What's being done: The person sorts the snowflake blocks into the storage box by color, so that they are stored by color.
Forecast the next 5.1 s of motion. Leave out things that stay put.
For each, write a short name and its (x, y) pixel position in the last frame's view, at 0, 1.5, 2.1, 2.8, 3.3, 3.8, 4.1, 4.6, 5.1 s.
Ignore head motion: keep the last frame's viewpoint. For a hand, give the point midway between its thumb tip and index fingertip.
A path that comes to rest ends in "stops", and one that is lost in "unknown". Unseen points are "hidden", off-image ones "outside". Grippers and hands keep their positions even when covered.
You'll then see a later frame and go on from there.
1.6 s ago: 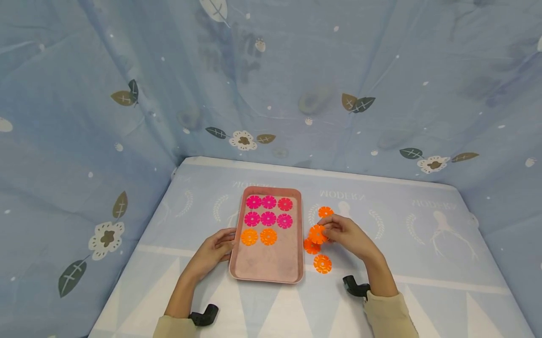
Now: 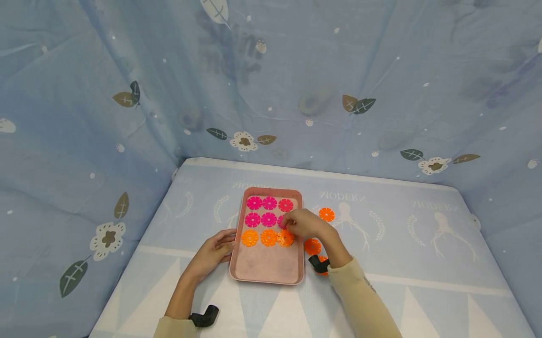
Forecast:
orange snowflake block: (323, 266) (323, 266) (323, 265) (325, 268) (327, 265) (320, 252) (308, 246) (283, 239) (256, 238)
right hand: (284, 228) (324, 256) (322, 266) (326, 264) (327, 260) (318, 248) (308, 241) (283, 234) (255, 233)

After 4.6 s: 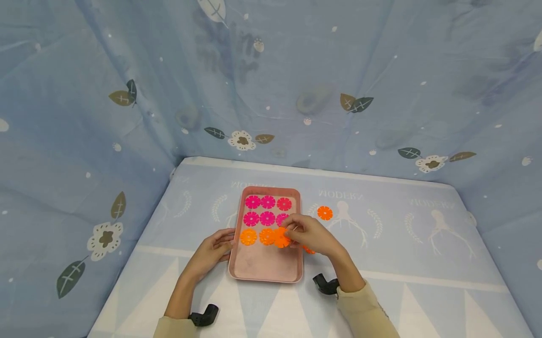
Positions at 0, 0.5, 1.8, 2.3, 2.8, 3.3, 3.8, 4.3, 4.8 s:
orange snowflake block: (282, 238) (254, 237) (246, 261) stops
right hand: (281, 233) (254, 232) (247, 249) (266, 235) (284, 229) (299, 230) (308, 238) (309, 244) (311, 245)

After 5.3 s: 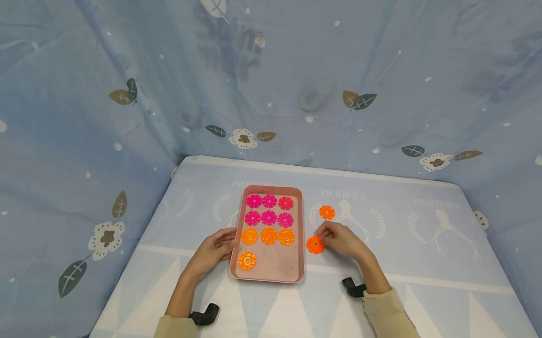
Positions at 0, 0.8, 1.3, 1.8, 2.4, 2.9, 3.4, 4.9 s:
orange snowflake block: (316, 244) (318, 240) (303, 237) (281, 239) (267, 250) (268, 260) stops
right hand: (318, 239) (320, 233) (302, 231) (280, 232) (264, 242) (265, 250) (272, 237) (323, 200)

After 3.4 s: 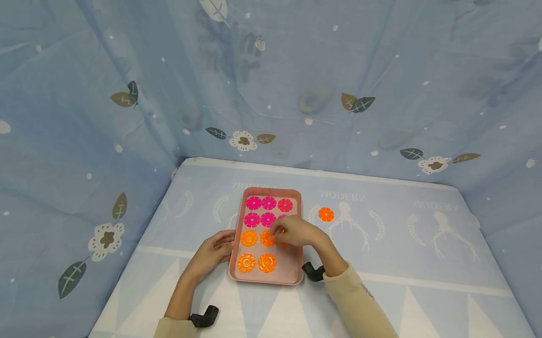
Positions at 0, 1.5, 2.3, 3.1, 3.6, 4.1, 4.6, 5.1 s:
orange snowflake block: (326, 214) (326, 214) (326, 213) (329, 214) (328, 214) (317, 216) (301, 226) (289, 244)
right hand: (271, 239) (323, 202) (324, 213) (330, 209) (329, 208) (317, 211) (301, 220) (287, 238)

